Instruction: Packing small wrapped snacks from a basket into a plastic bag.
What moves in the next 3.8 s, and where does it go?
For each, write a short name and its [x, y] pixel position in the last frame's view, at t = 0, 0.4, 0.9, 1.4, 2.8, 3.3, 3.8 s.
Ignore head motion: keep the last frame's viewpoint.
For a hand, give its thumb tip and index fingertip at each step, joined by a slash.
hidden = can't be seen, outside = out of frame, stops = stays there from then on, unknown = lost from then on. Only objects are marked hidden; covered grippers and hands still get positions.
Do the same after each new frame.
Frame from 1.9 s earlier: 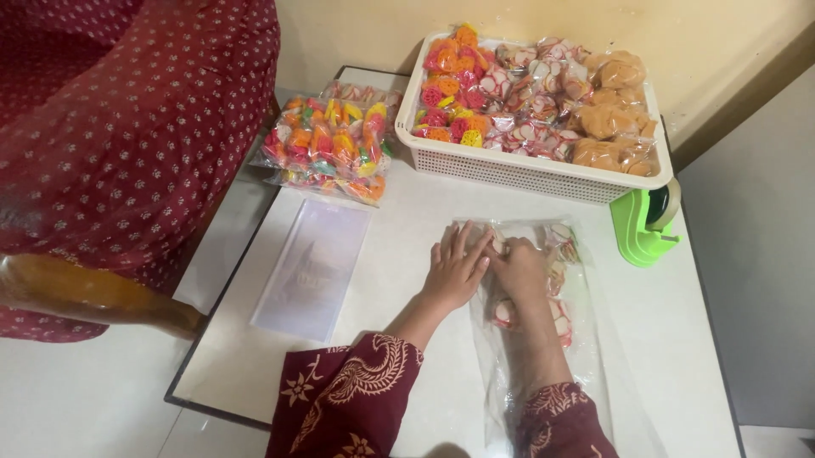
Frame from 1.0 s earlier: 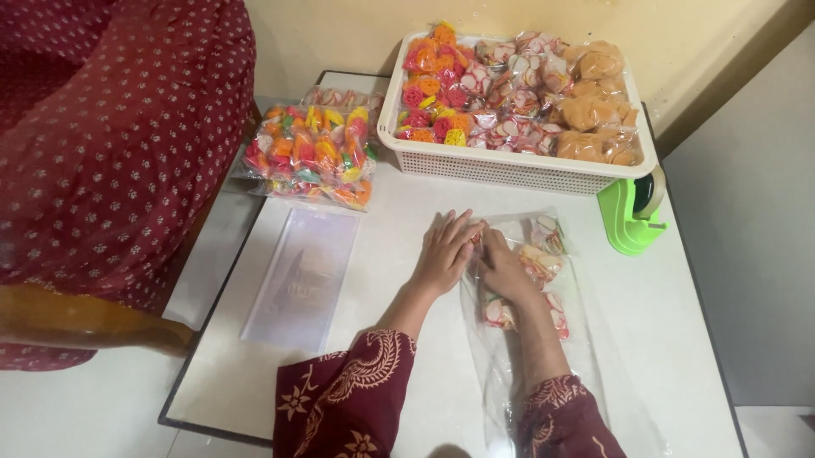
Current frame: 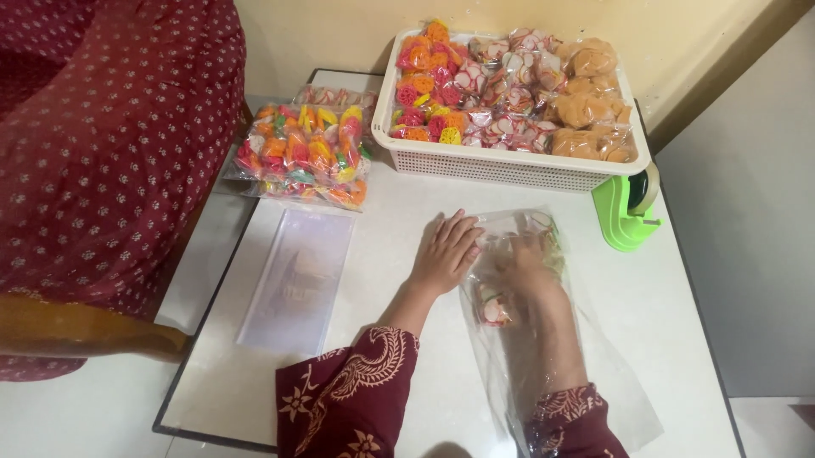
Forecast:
red-and-white cracker packet: [535, 258] [497, 252] [497, 239] [487, 232] hidden hidden hidden
left hand: [479, 249]/[483, 232] [477, 249]/[481, 234] [476, 250]/[483, 232] [476, 247]/[485, 225] [489, 243]/[499, 230] stops
right hand: [499, 278]/[503, 237] [481, 280]/[488, 243] [490, 257]/[505, 221] [481, 261]/[493, 221] [479, 246]/[485, 228] [498, 255]/[501, 225] [503, 250]/[531, 215]

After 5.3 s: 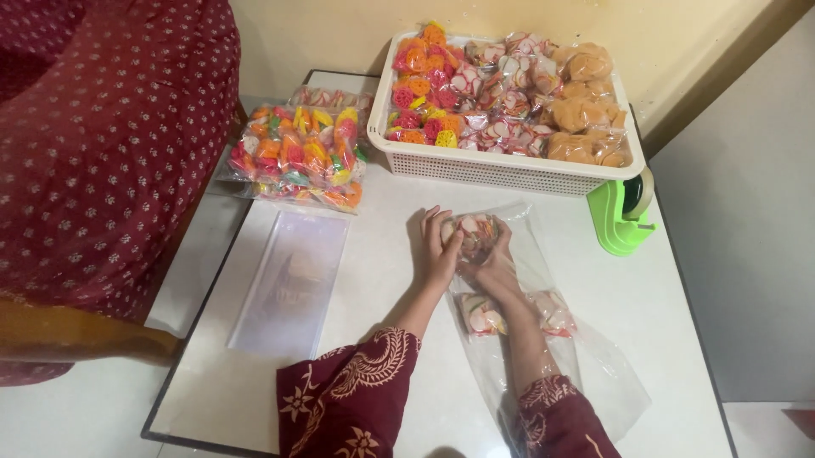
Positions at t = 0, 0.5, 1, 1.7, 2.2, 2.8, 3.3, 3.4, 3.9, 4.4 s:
red-and-white cracker packet: [551, 313] [551, 313] [551, 313] [551, 313] [539, 314] [520, 252] [505, 238] [505, 234] hidden hidden
left hand: [458, 230]/[451, 214] [478, 220]/[487, 214] [491, 234]/[497, 228] [490, 232]/[497, 229] [487, 234]/[497, 228] [488, 236]/[498, 232] [486, 236]/[495, 229] [487, 236]/[496, 227] [511, 235]/[516, 228] [509, 234]/[511, 232]
right hand: [447, 265]/[490, 218] [443, 253]/[484, 214] [454, 258]/[501, 220] [476, 266]/[497, 233] [491, 311]/[488, 270] [493, 261]/[523, 239] [498, 237]/[513, 228] [493, 242]/[510, 225] [480, 259]/[512, 224] [495, 241]/[510, 224]

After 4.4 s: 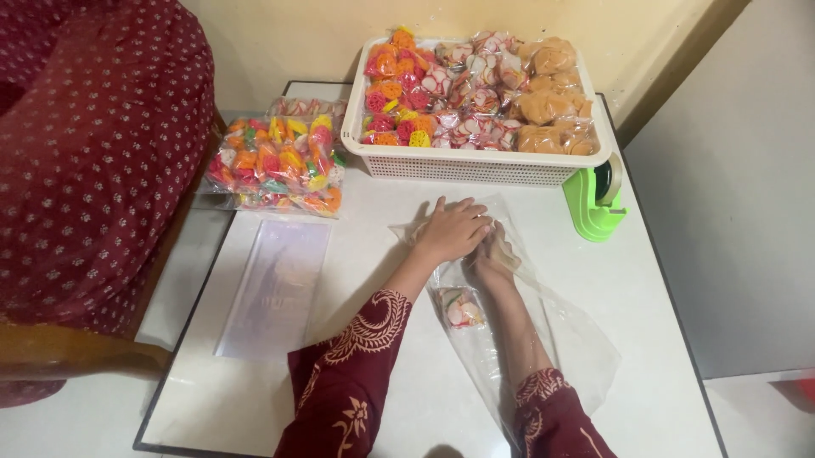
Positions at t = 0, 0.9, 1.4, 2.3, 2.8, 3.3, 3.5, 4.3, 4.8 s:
red-and-white cracker packet: hidden hidden hidden hidden [434, 230] [447, 230] [452, 230] [436, 226] [437, 227]
red-and-white cracker packet: [461, 307] [460, 308] [514, 263] [512, 246] [507, 239] [497, 218] stops
left hand: [487, 226]/[490, 225] [492, 219]/[491, 224] [490, 224]/[490, 225] [507, 245]/[513, 230] [504, 250]/[514, 234] [457, 224]/[461, 198] [447, 241]/[423, 207] [430, 239]/[405, 213] [433, 239]/[424, 217]
right hand: [474, 235]/[489, 217] [460, 296]/[474, 284] [487, 252]/[509, 262] [501, 257]/[516, 240] [492, 240]/[507, 220] [513, 256]/[523, 240] [471, 267]/[475, 244] [436, 276]/[430, 242] [485, 257]/[505, 237]

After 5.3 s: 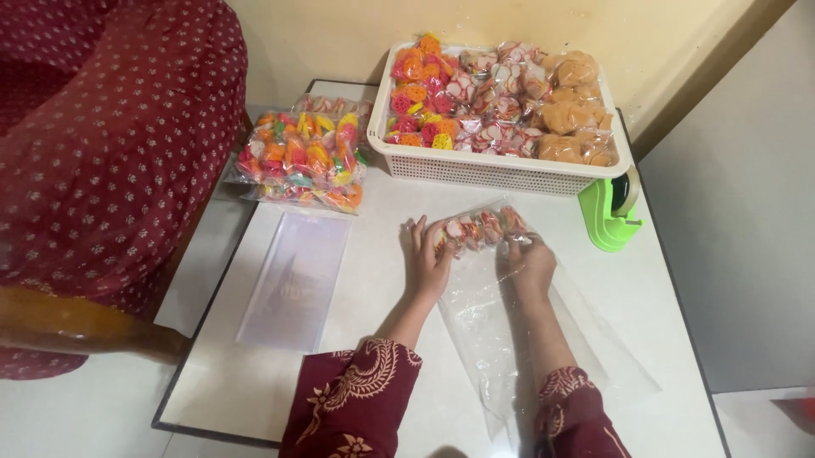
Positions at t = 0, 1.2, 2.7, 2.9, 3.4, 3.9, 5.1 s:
clear plastic bag: [532, 312] [528, 311] [470, 280] [458, 279] [460, 270] [468, 273] [471, 272]
red-and-white cracker packet: [439, 239] [439, 237] hidden hidden [372, 268] [383, 285] [391, 285]
red-and-white cracker packet: [456, 232] [456, 231] hidden hidden hidden [386, 260] [386, 260]
red-and-white cracker packet: [472, 230] [473, 229] hidden hidden hidden [392, 243] [392, 243]
red-and-white cracker packet: [490, 226] [490, 221] hidden hidden hidden [397, 226] [397, 226]
red-and-white cracker packet: [513, 224] [509, 215] [420, 201] [394, 205] stops
left hand: [450, 243]/[444, 221] [449, 242]/[443, 221] [436, 232]/[443, 216] [416, 233]/[420, 215] [406, 237]/[413, 213] [509, 276]/[501, 238] [424, 217]/[424, 199]
right hand: [506, 241]/[519, 236] [492, 242]/[493, 243] [419, 263]/[428, 222] [407, 269]/[406, 223] [477, 288]/[490, 247] [612, 238]/[525, 239] [500, 268]/[486, 258]

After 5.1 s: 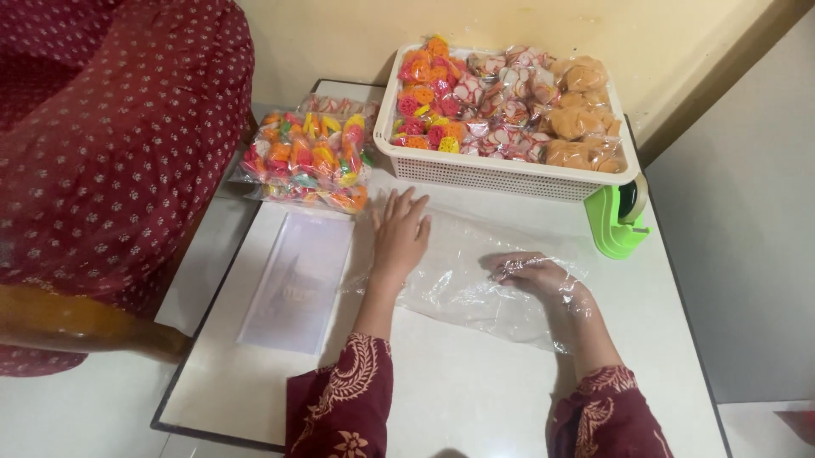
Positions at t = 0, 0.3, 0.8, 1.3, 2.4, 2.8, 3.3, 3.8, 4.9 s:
left hand: [428, 217]/[428, 198] [421, 227]/[425, 209] [424, 231]/[426, 215] [509, 270]/[512, 231] [518, 262]/[524, 249] [521, 267]/[528, 250] [519, 255]/[523, 243] [495, 149]/[502, 140] [514, 127]/[515, 103]
right hand: [503, 270]/[489, 259] [442, 254]/[427, 236] [420, 259]/[408, 237] [589, 224]/[538, 215] [509, 283]/[513, 254] [554, 293]/[527, 279] [614, 246]/[610, 235] [557, 148]/[554, 140] [509, 107]/[529, 92]

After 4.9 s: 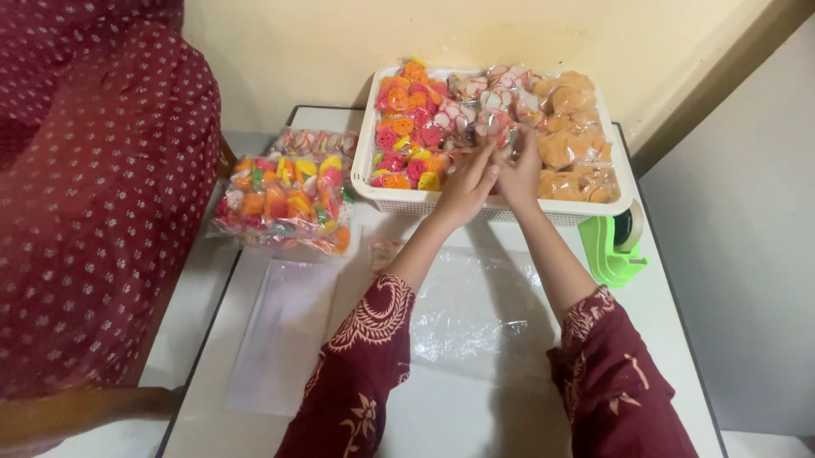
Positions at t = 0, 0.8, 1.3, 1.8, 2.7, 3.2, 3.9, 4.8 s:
clear plastic bag: [461, 308] [473, 315] [470, 306] [472, 311] [475, 313] stops
red-and-white cracker packet: [498, 132] [604, 300] [541, 307] [523, 312] [506, 288] [493, 292] [493, 292] [503, 299]
red-and-white cracker packet: hidden hidden hidden hidden hidden hidden [523, 106] [613, 310]
left hand: [498, 167]/[498, 139] [525, 345]/[523, 308] [522, 353]/[515, 304] [525, 355]/[519, 308] [518, 292]/[522, 285] [514, 164]/[518, 155] [524, 109]/[523, 97] [539, 369]/[536, 316]
right hand: [493, 141]/[514, 125] [602, 316]/[613, 309] [559, 309]/[566, 298] [530, 328]/[527, 318] [646, 270]/[632, 272] [540, 146]/[545, 140] [524, 120]/[530, 83] [608, 314]/[617, 302]

